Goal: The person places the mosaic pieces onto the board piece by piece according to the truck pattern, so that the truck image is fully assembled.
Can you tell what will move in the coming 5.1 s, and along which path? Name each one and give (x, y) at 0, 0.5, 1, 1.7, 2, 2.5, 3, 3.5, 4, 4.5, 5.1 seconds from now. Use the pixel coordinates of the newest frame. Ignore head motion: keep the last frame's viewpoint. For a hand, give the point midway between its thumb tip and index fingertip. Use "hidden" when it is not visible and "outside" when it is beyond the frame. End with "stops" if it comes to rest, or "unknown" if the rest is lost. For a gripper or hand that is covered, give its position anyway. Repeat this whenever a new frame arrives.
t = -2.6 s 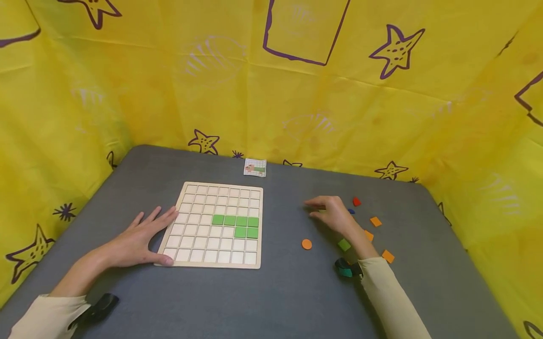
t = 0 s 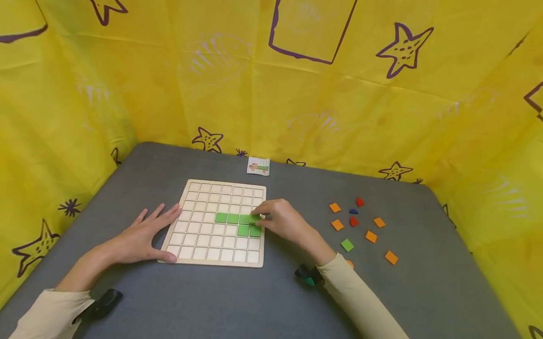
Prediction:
green square tile: (254, 218) (233, 226) stops
green square tile: (347, 245) (347, 245) (347, 245) (347, 245) (347, 245) (347, 245) (347, 245) (347, 245) (343, 240) (326, 233) (300, 232)
right hand: (249, 221) (228, 229) (226, 233) (236, 227) (257, 224) (303, 225) (337, 238) (345, 246) (341, 243) (324, 237) (298, 235)

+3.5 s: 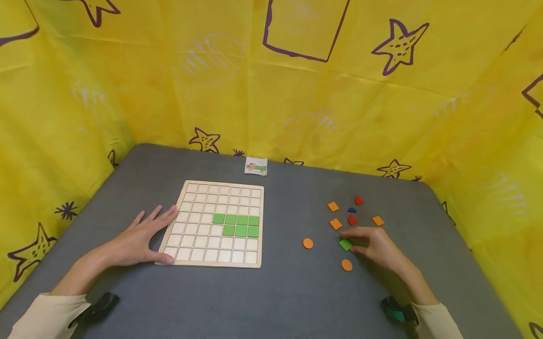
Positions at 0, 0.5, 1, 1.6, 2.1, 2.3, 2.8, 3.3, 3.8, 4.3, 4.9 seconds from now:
green square tile: (345, 244) (341, 239) (323, 232) (297, 232) (273, 230) (262, 230) (240, 227) (220, 231) (215, 230) stops
right hand: (343, 245) (339, 242) (322, 236) (296, 235) (270, 232) (258, 232) (235, 230) (214, 232) (207, 231) (215, 230) (245, 224)

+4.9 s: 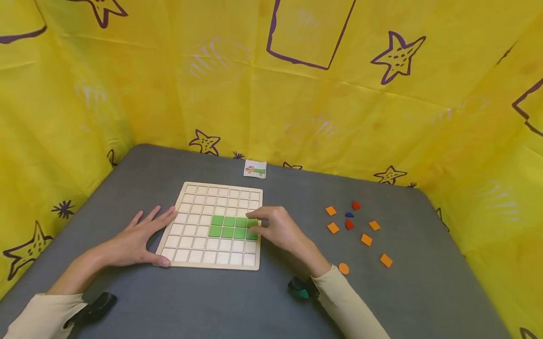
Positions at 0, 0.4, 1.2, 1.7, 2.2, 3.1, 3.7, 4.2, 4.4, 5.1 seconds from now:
orange square tile: (333, 228) (333, 228) (333, 228) (332, 229) (326, 227) (284, 211) (257, 211) (234, 215) (225, 215) (207, 219)
right hand: (244, 226) (271, 220) (329, 222) (331, 230) (324, 229) (281, 214) (253, 213) (229, 216) (219, 216) (200, 220)

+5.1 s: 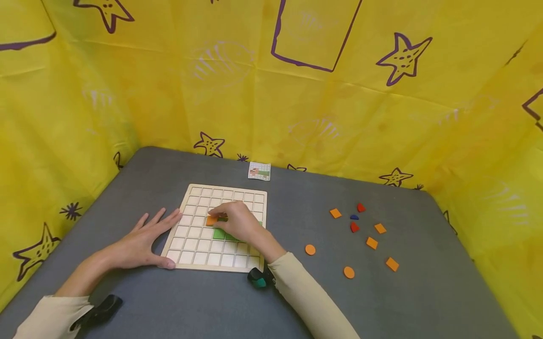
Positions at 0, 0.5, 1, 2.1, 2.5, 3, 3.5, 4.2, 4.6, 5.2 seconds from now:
orange square tile: (335, 213) (335, 213) (335, 213) (335, 213) (335, 213) (335, 213) (336, 213) (314, 208) (292, 207) (261, 208)
right hand: (205, 222) (204, 222) (217, 217) (283, 212) (307, 211) (328, 210) (333, 212) (311, 208) (289, 207) (256, 208)

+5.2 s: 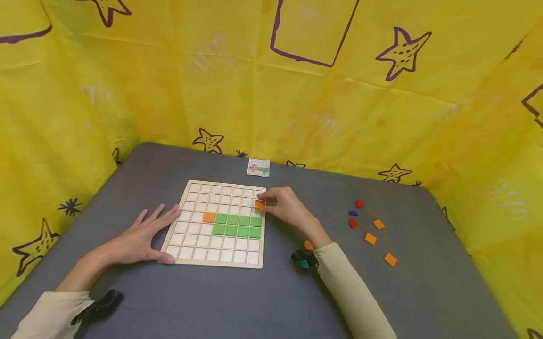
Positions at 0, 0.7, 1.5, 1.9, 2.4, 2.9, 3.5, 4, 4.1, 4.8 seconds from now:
orange square tile: (260, 204) (220, 203) (211, 207) stops
right hand: (255, 205) (213, 204) (204, 207) (205, 206) (205, 207) (217, 204) (260, 204) (300, 211) (306, 212) (344, 218)

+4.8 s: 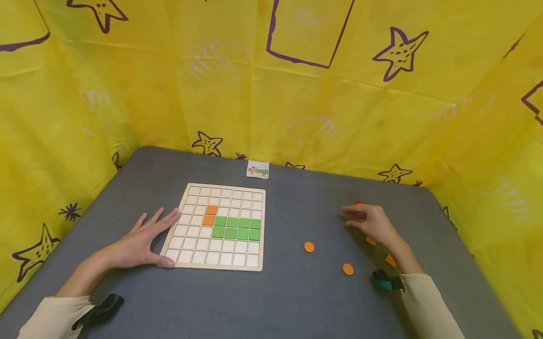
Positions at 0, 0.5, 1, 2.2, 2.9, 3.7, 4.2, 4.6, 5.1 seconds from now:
red mosaic piece: (353, 224) (353, 224) (352, 225) (320, 214) (282, 208) (232, 209) (207, 207) (199, 208) (199, 208)
right hand: (343, 220) (352, 224) (350, 224) (319, 214) (280, 210) (229, 210) (202, 207) (193, 208) (193, 209)

